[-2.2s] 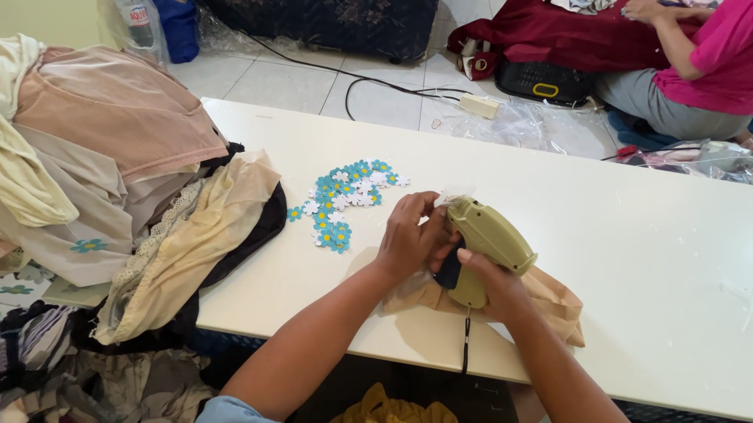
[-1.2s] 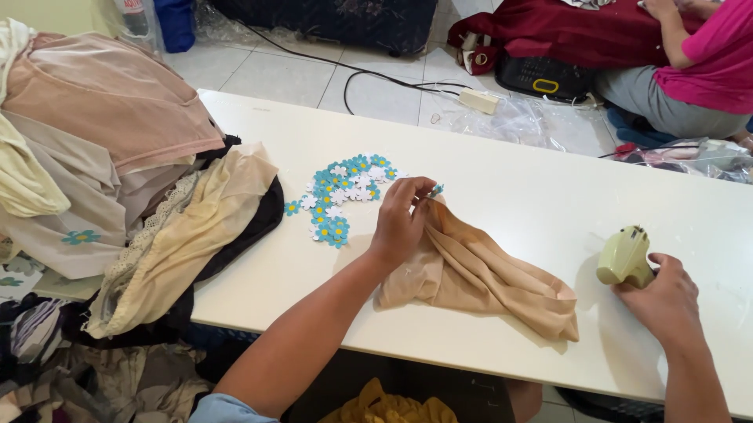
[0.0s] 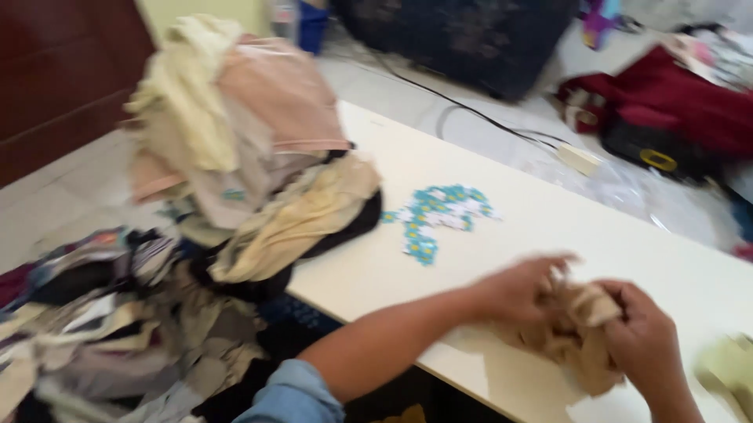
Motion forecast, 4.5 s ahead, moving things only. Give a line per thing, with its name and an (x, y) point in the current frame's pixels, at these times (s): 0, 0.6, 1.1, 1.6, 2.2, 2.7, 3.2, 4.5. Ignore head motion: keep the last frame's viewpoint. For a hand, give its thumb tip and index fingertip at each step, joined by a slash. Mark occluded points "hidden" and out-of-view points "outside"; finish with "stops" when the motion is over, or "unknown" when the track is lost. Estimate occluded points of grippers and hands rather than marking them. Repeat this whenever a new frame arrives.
beige underwear: (576, 329) (324, 36) hidden hidden hidden hidden hidden (335, 91)
black underwear: hidden (290, 375) (290, 375) (300, 374) (328, 383) (509, 339) (638, 326) (587, 310)
left hand: (566, 317)/(580, 260) (345, 32)/(338, 23) (157, 206)/(162, 209) (303, 363)/(283, 344) (327, 339)/(321, 327) (490, 350)/(484, 306) (546, 275)/(554, 269) (495, 283)/(486, 279)
right hand: (606, 315)/(593, 292) (558, 296)/(557, 288) (490, 323)/(488, 299) (417, 306)/(417, 288) (434, 306)/(435, 296) (531, 364)/(531, 316) (695, 329)/(703, 309) (717, 303)/(723, 291)

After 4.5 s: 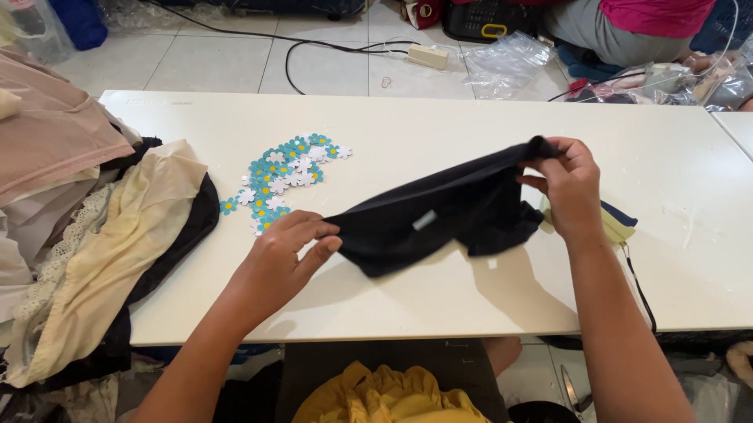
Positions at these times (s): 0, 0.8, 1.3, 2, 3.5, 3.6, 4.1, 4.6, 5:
black underwear: (441, 217) (460, 213) (482, 164) (457, 251) (448, 263) (448, 258) (459, 255) stops
left hand: (339, 240)/(336, 237) (317, 225)/(307, 216) (308, 109)/(308, 98) (321, 303)/(323, 288) (347, 256)/(338, 294) (350, 258)/(382, 268) (380, 288)/(393, 300) (392, 298)/(394, 297) (375, 275)/(386, 287)
right hand: (540, 159)/(542, 146) (598, 154)/(598, 140) (685, 92)/(707, 64) (619, 326)/(594, 306) (527, 317)/(531, 284) (463, 310)/(460, 278) (428, 273)/(434, 296) (435, 261)/(441, 283) (434, 261)/(442, 281)

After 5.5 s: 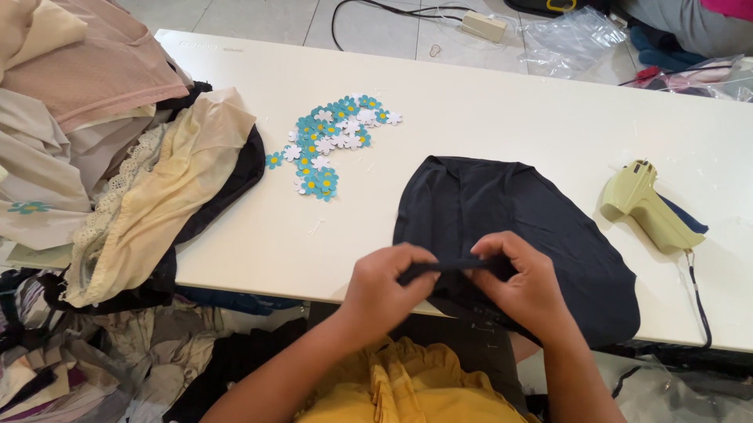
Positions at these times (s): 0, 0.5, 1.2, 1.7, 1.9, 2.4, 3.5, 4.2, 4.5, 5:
black underwear: (512, 235) (506, 244) (504, 244) (507, 245) (498, 244) (476, 235) (580, 90) (517, 239) (459, 266) (513, 196)
left hand: (436, 274)/(435, 260) (447, 312)/(440, 322) (452, 307)/(437, 320) (439, 272)/(448, 249) (418, 235)/(443, 232) (391, 177)/(433, 176) (372, 121)/(364, 92) (443, 318)/(481, 335) (323, 210)/(343, 221) (421, 241)/(403, 259)
right hand: (468, 269)/(475, 251) (535, 244)/(520, 242) (527, 243)/(514, 240) (529, 218)/(522, 223) (530, 221)/(532, 190) (454, 225)/(461, 215) outside (498, 333)/(490, 322) (569, 262)/(583, 248) (655, 255)/(674, 221)

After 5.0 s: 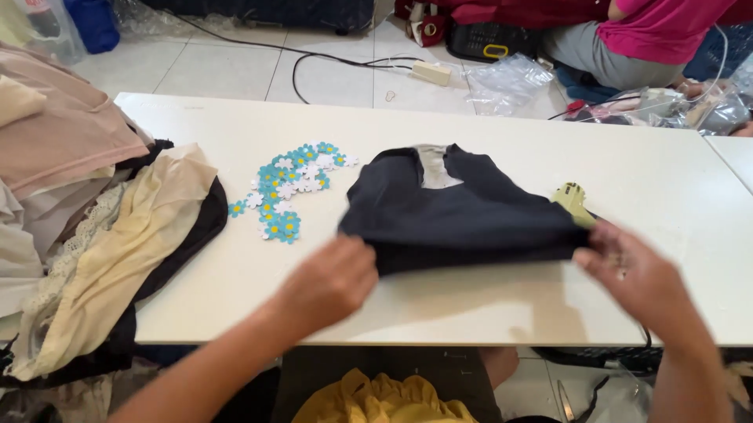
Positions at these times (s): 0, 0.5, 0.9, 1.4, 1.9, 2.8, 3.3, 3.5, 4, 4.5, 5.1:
black underwear: (453, 217) (440, 240) (440, 241) (443, 240) (418, 272) (374, 307) (469, 249) (455, 237) (454, 237) (480, 208) (456, 245)
left hand: (372, 266)/(358, 285) (368, 295)/(354, 257) (334, 284)/(346, 262) (336, 268)/(332, 278) (315, 238)/(311, 241) (303, 179)/(321, 180) (337, 264)/(325, 266) (312, 221)/(307, 221) (324, 171)/(288, 195) (504, 248)/(493, 179) (386, 192)/(380, 162)
right hand: (580, 259)/(593, 228) (470, 271)/(475, 247) (520, 273)/(518, 269) (502, 281)/(503, 281) (509, 207)/(518, 193) (475, 405)/(469, 419) (589, 248)/(587, 260) (575, 264)/(622, 266) (644, 209)/(613, 219) (499, 242)/(504, 204) (553, 202)/(573, 182)

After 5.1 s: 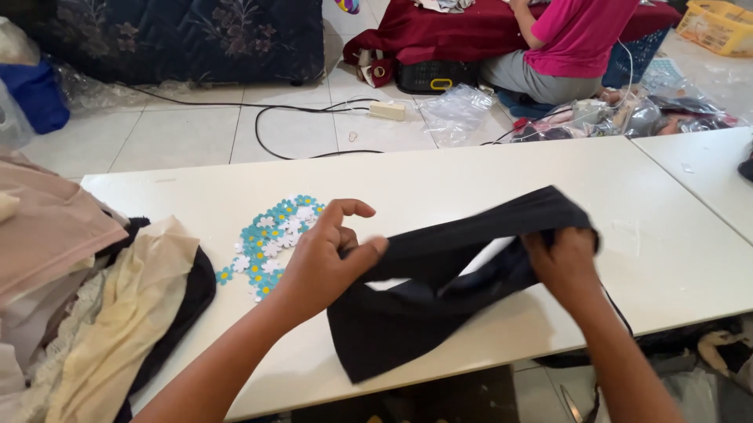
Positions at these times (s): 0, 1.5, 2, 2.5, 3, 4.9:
black underwear: (447, 282) (489, 258) (485, 260) (484, 265) (477, 272) (447, 273)
left hand: (378, 247)/(367, 219) (411, 295)/(406, 289) (381, 283)/(385, 285) (382, 289)/(383, 272) (348, 264)/(356, 256) (354, 327)/(357, 303)
right hand: (524, 227)/(537, 206) (460, 299)/(446, 270) (473, 275)/(470, 264) (500, 275)/(495, 264) (464, 301)/(467, 286) (531, 304)/(518, 279)

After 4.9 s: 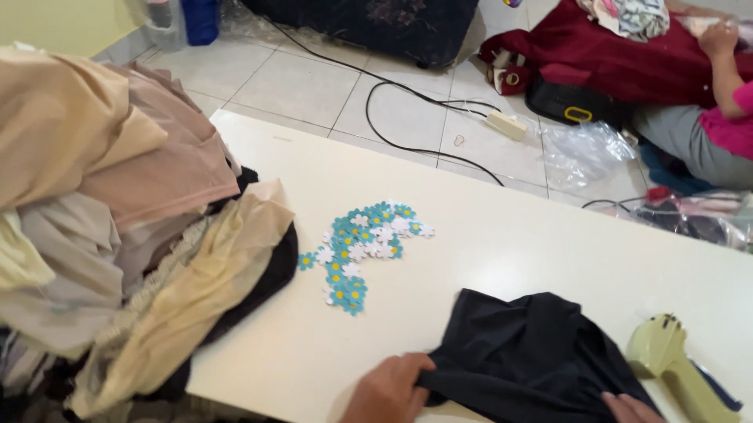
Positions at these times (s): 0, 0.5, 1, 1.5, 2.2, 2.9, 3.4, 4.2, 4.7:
olive-green tagging gun: (676, 367) (676, 367) (676, 367) (676, 367) (676, 367) (663, 375) outside outside outside
black underwear: (529, 358) (528, 369) outside outside outside outside outside outside outside
left hand: (416, 387)/(430, 364) (428, 395)/(427, 397) outside (452, 391)/(429, 408) (442, 397)/(388, 402) (426, 388)/(423, 408) (425, 394)/(432, 394) outside/(463, 396) outside
right hand: outside/(603, 393) outside/(597, 404) outside outside/(625, 418) outside outside/(686, 390) outside outside outside

